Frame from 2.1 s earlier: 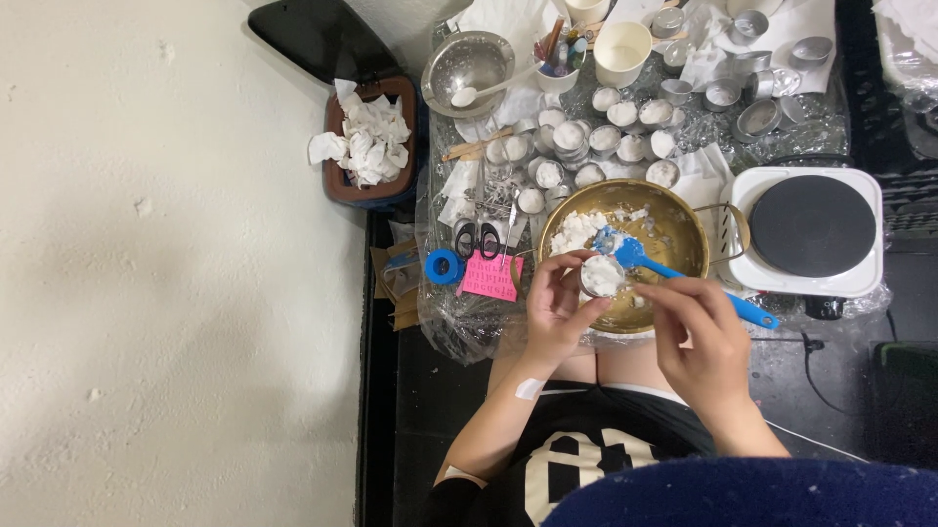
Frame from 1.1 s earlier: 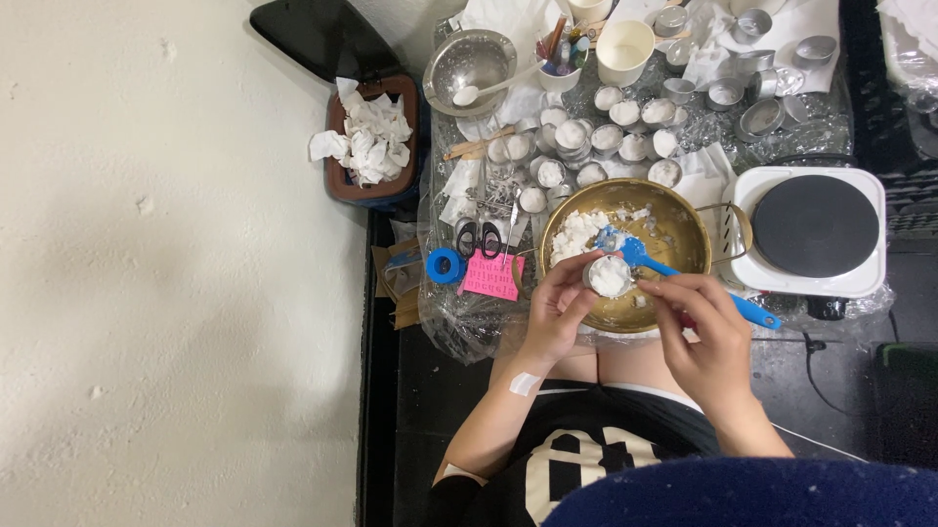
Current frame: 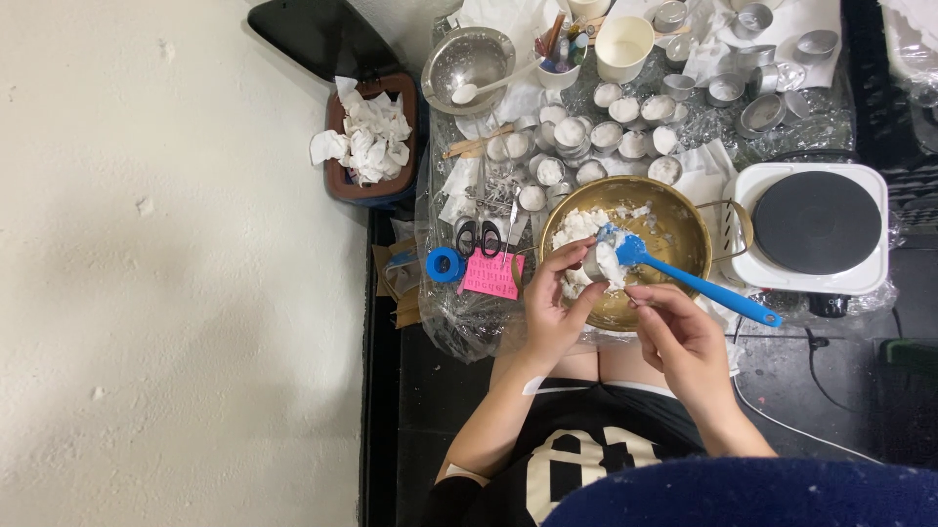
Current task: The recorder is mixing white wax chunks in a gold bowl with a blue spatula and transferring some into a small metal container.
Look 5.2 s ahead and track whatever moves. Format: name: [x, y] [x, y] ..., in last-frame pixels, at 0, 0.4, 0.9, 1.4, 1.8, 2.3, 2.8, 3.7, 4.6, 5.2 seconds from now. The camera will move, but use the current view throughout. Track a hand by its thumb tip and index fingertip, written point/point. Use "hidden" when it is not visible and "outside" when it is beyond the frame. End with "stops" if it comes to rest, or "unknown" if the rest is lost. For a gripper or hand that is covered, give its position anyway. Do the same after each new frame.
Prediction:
small metal tealight cup: [602, 263] [613, 273] [611, 278] [608, 274] [608, 275] [608, 278] [604, 281] [610, 300] stops
thin metal tool: [636, 300] [636, 277] [631, 268] [638, 275] [639, 284] [628, 291] [647, 278] [639, 296] stops
left hand: [604, 285]/[584, 250] [606, 294]/[598, 255] [599, 296]/[605, 256] [604, 299]/[589, 260] [602, 297]/[590, 258] [596, 296]/[598, 251] [577, 286]/[602, 255] [580, 287]/[620, 278] stops
right hand: [643, 315]/[631, 293] [655, 289]/[648, 279] [665, 287]/[663, 280] [666, 294]/[659, 285] [664, 298]/[657, 287] [657, 310]/[643, 294] [687, 296]/[680, 283] [677, 307]/[659, 294] [687, 302]/[674, 291] [685, 304]/[672, 294]

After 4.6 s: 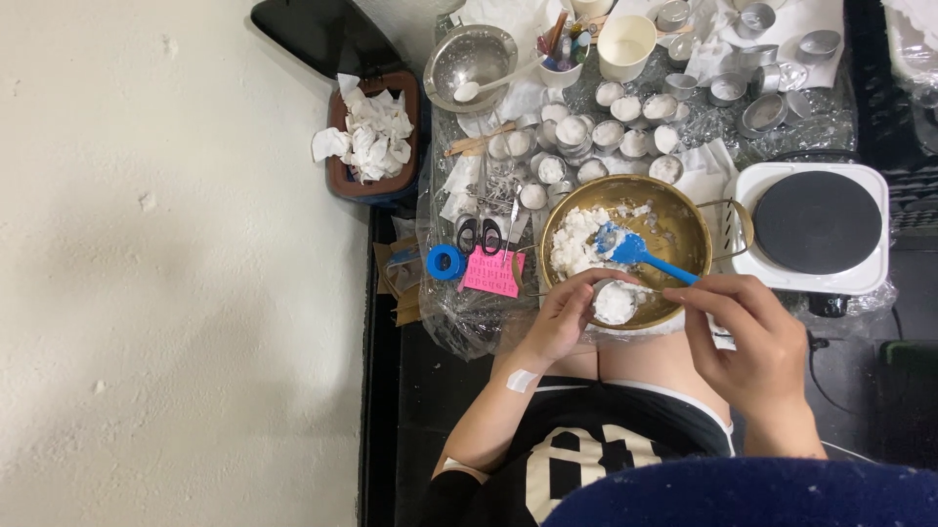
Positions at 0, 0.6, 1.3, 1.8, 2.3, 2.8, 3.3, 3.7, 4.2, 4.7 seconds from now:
small metal tealight cup: [614, 303] [615, 300] [617, 270] [615, 264] [603, 255] [606, 269] [614, 273] [631, 279] [657, 177] [601, 134]
thin metal tool: [645, 290] [647, 294] [653, 238] [674, 256] [697, 276] [683, 249] [713, 269] [722, 264] hidden hidden
left hand: [583, 284]/[625, 281] [587, 284]/[626, 279] [606, 268]/[618, 252] [601, 262]/[615, 253] [583, 255]/[600, 242] [603, 298]/[593, 245] [616, 296]/[584, 279] [615, 299]/[591, 298] [592, 274]/[583, 248] [592, 271]/[587, 266]
right hand: [690, 301]/[677, 290] [688, 304]/[675, 293] [671, 258]/[654, 252] [642, 298]/[639, 298] [642, 293]/[680, 294] [640, 285]/[686, 292] [634, 297]/[677, 288] [624, 298]/[684, 281] [652, 205]/[678, 168] [629, 150]/[638, 109]

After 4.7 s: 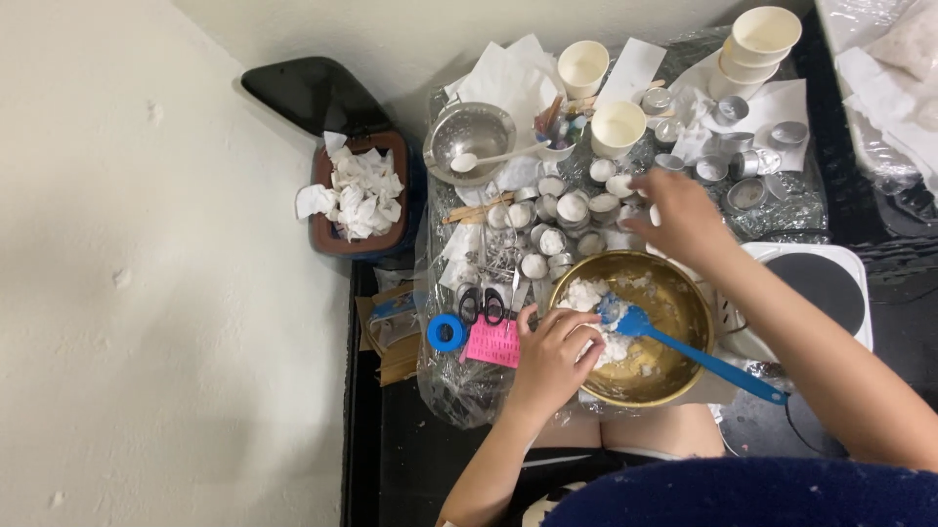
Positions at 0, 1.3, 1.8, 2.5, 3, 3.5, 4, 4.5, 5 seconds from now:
blue spatula: [693, 354] [667, 346] [665, 340] [630, 348] [700, 345] [679, 350] [678, 337] [682, 359] [709, 350]
small metal tealight cup: hidden [572, 346] [554, 328] [536, 321] [594, 328] [619, 318] [612, 318] stops
thin metal tool: hidden hidden hidden hidden hidden hidden [723, 369] [724, 421] [793, 349]
left hand: [601, 344]/[595, 339] [586, 371]/[553, 327] [556, 343]/[540, 314] [529, 336]/[526, 310] [600, 343]/[580, 309] [625, 337]/[603, 307] [607, 335]/[602, 305] [600, 338]/[602, 308] [600, 344]/[594, 301]
right hand: [627, 225]/[634, 189] [643, 349]/[679, 347] [675, 354]/[688, 338] [628, 355]/[648, 347] [706, 359]/[754, 376] [706, 370]/[747, 388] [694, 352]/[713, 359] [704, 373]/[728, 403] [729, 366]/[775, 395]

